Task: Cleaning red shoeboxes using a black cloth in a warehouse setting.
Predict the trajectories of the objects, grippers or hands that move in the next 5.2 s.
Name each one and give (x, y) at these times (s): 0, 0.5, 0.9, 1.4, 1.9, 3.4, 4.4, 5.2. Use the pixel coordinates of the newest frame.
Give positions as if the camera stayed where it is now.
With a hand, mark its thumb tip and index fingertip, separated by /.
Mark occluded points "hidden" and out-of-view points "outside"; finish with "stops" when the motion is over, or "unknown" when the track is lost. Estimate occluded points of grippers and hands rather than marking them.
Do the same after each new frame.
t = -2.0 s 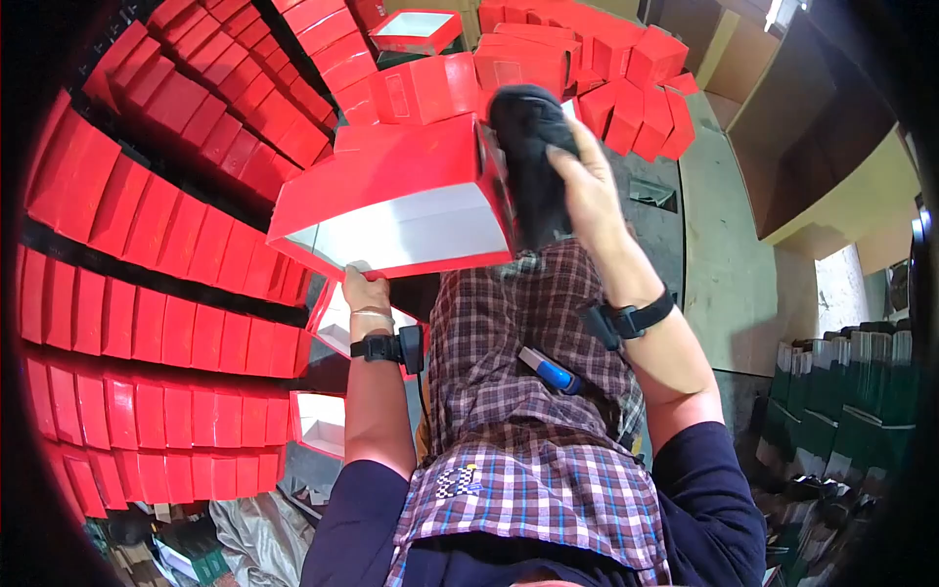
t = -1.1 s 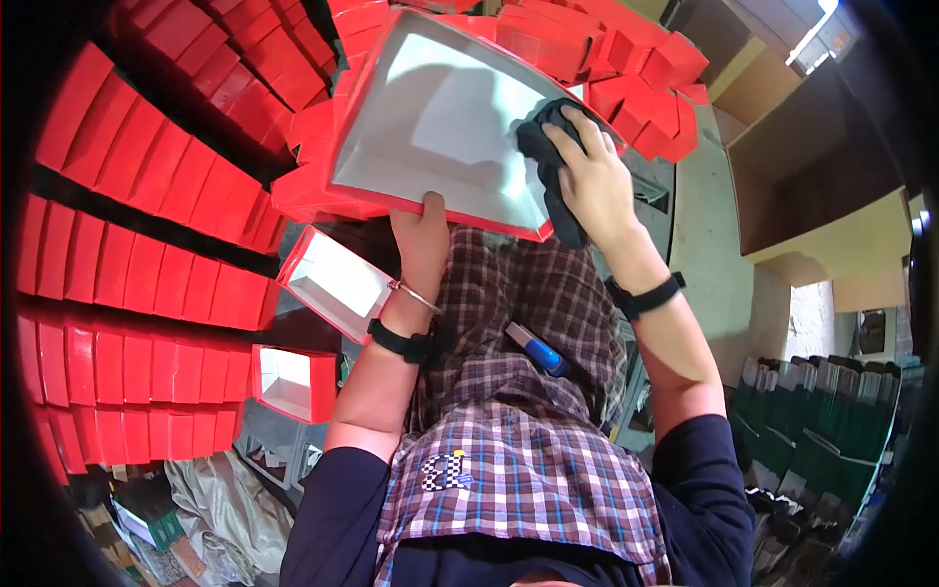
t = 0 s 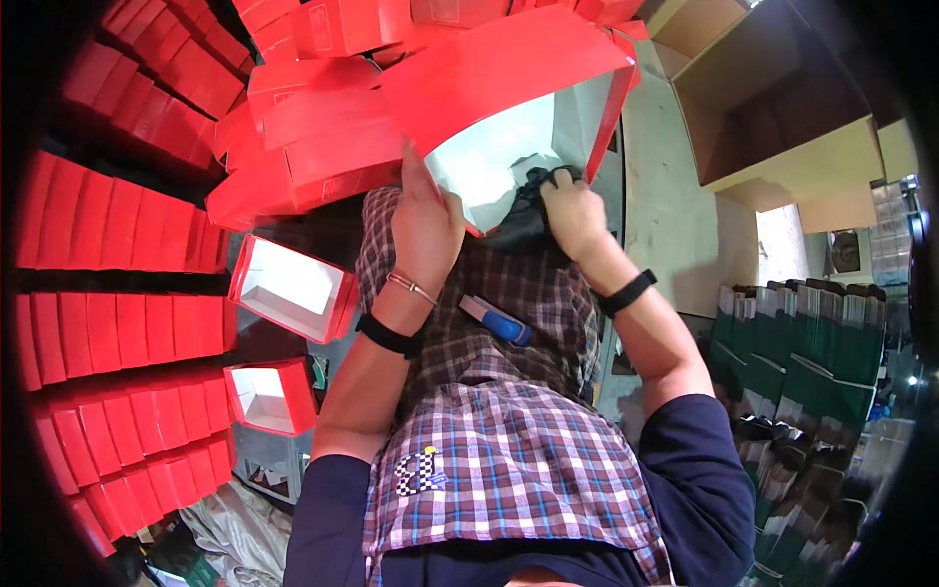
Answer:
black cloth: (528, 217) (624, 162) (563, 193) (466, 278) (651, 192) (542, 216) (540, 166) (567, 227)
red shoebox with white interior: (506, 125) (539, 123) (544, 162) (543, 167) (546, 177) (526, 167) (499, 171) (518, 163)
left hand: (441, 191)/(413, 144) (502, 88)/(509, 18) (531, 140)/(544, 84) (521, 147)/(536, 94) (556, 134)/(573, 95) (510, 139)/(523, 92) (465, 197)/(451, 137) (496, 236)/(479, 158)
right hand: (553, 204)/(549, 199) (647, 174)/(637, 140) (582, 168)/(585, 138) (469, 268)/(465, 262) (623, 204)/(615, 189) (485, 233)/(485, 225) (537, 181)/(540, 147) (526, 246)/(507, 227)

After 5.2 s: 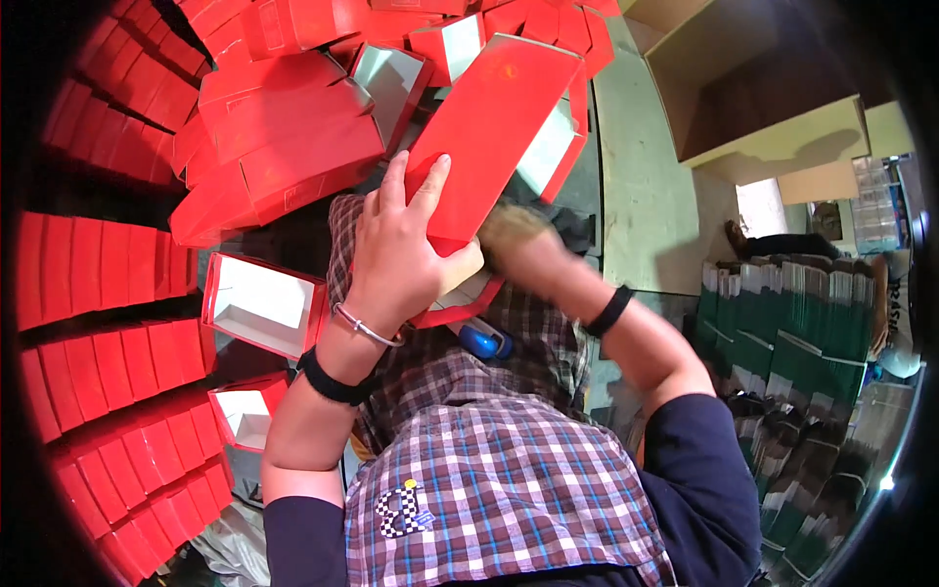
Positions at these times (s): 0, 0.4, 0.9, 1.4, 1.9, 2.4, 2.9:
black cloth: (546, 220) (537, 199) (514, 220) (543, 177) (576, 125) (527, 185) (492, 183)
red shoebox with white interior: (491, 161) (494, 163) (489, 177) (430, 157) (373, 148) (405, 128) (437, 114)
left hand: (471, 244)/(447, 159) (468, 235)/(446, 151) (459, 247)/(439, 167) (369, 177)/(353, 139) (305, 187)/(336, 165) (382, 199)/(324, 150) (427, 227)/(353, 153)
right hand: (503, 243)/(481, 224) (498, 245)/(478, 229) (472, 284)/(463, 279) (569, 186)/(546, 153) (568, 128)/(576, 98) (559, 202)/(536, 187) (514, 203)/(496, 164)

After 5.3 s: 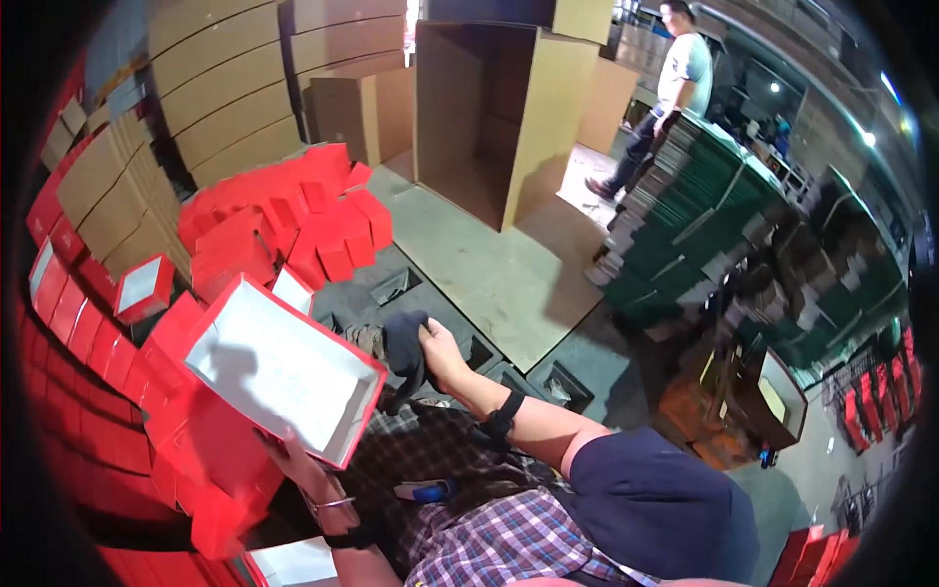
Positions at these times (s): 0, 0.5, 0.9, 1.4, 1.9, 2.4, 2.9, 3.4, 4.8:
black cloth: (405, 352) (352, 349) (331, 330) (364, 384) (318, 386) (397, 232) (424, 438) (466, 270) (398, 317)
red shoebox with white interior: (286, 370) (297, 377) (314, 403) (308, 405) (333, 402) (379, 398) (409, 421) (278, 401) outside
left hand: (283, 429)/(259, 416) (308, 426)/(274, 410) (320, 450)/(283, 427) (328, 446)/(290, 419) (378, 452)/(344, 418) (415, 460)/(393, 420) (453, 481)/(460, 453) (297, 423)/(250, 405) outside
right hand: (413, 319)/(403, 319) (334, 290)/(316, 289) (353, 343)/(327, 307) (387, 361)/(378, 351) (352, 383)/(325, 364) (419, 237)/(413, 215) (454, 398)/(432, 379) (479, 263)/(473, 251) (395, 301)/(388, 291)

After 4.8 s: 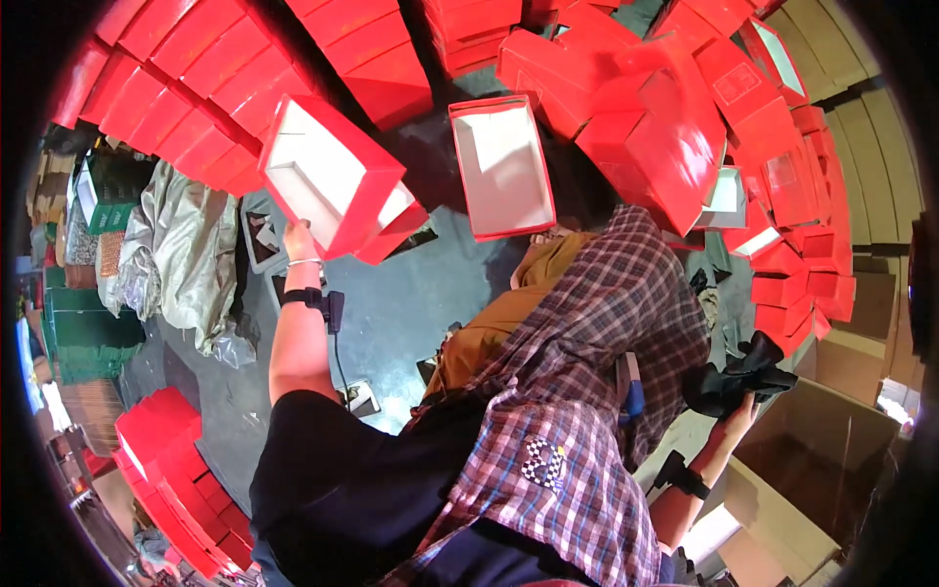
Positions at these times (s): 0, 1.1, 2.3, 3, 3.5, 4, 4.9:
black cloth: (737, 379) (754, 401) (742, 345) (708, 330) (684, 375) (667, 405) (663, 414)
red shoebox with white interior: (329, 173) (348, 202) (591, 332) stops
red shoebox with white interior: (502, 167) (502, 167) (604, 177) (701, 250) (742, 363) (731, 389) (723, 385)
left hand: (305, 222)/(305, 216) (328, 244)/(310, 234) (511, 174)/(538, 127) (688, 254)/(725, 211) (705, 379)/(750, 360) (705, 401)/(744, 390) (716, 409)/(747, 390)
right hand: (752, 386)/(757, 374) (770, 410)/(775, 400) (743, 365)/(750, 356) (698, 360)/(720, 348) (680, 342)/(691, 322) (696, 397)/(699, 391) (660, 427)/(667, 424)

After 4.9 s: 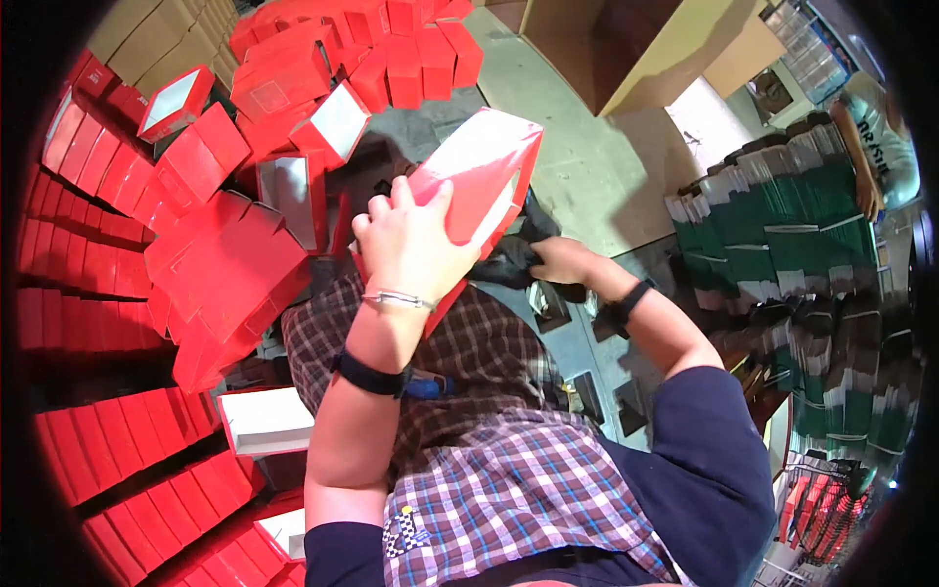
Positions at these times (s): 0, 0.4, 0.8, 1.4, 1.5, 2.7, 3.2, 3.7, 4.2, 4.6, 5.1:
black cloth: (516, 257) (591, 143) (559, 247) (445, 266) (455, 264) (454, 161) (435, 142) (429, 171) (443, 220) (544, 130) (371, 298)
red shoebox with white interior: (458, 205) (468, 195) (418, 201) (417, 209) (424, 213) (398, 211) (373, 230) (396, 233) (406, 204) (317, 190) (316, 207)
left hand: (461, 247)/(445, 188) (460, 259)/(436, 197) (376, 252)/(348, 197) (370, 298)/(343, 239) (381, 308)/(358, 245) (353, 269)/(326, 222) (302, 276)/(317, 258) (322, 280)/(330, 257) (324, 275)/(315, 240) (269, 253)/(300, 230) (273, 284)/(299, 256)
right hand: (532, 262)/(533, 248) (508, 185)/(506, 176) (569, 230)/(580, 221) (416, 304)/(412, 297) (416, 315)/(409, 310) (458, 174)/(453, 149) (447, 142)/(453, 125) (361, 204)/(364, 191) (462, 274)/(450, 266) (559, 100)/(558, 86) (404, 319)/(393, 298)

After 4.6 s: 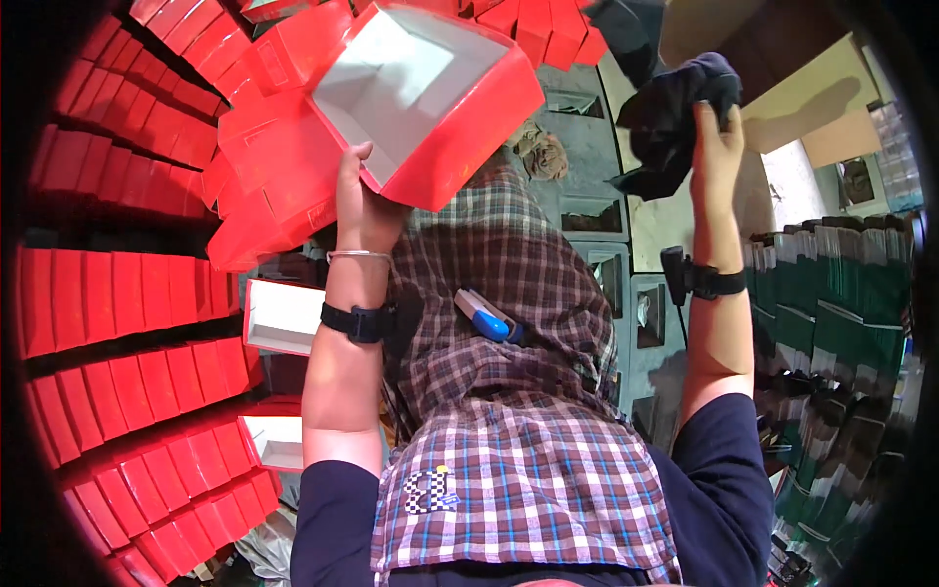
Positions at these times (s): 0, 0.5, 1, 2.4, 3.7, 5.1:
black cloth: (675, 120) (462, 218) (453, 82) (645, 104) (500, 129) (622, 135)
red shoebox with white interior: (423, 103) (414, 119) (432, 173) (491, 180) (453, 154) (516, 127)
left hand: (366, 140)/(402, 131) (356, 176)/(392, 156) (356, 246)/(382, 214) (445, 274)/(453, 200) (435, 229)/(395, 163) (472, 206)/(456, 147)
right hand: (698, 99)/(697, 87) (488, 250)/(485, 225) (481, 136)/(477, 97) (635, 120)/(638, 107) (520, 162)/(499, 107) (640, 149)/(635, 104)

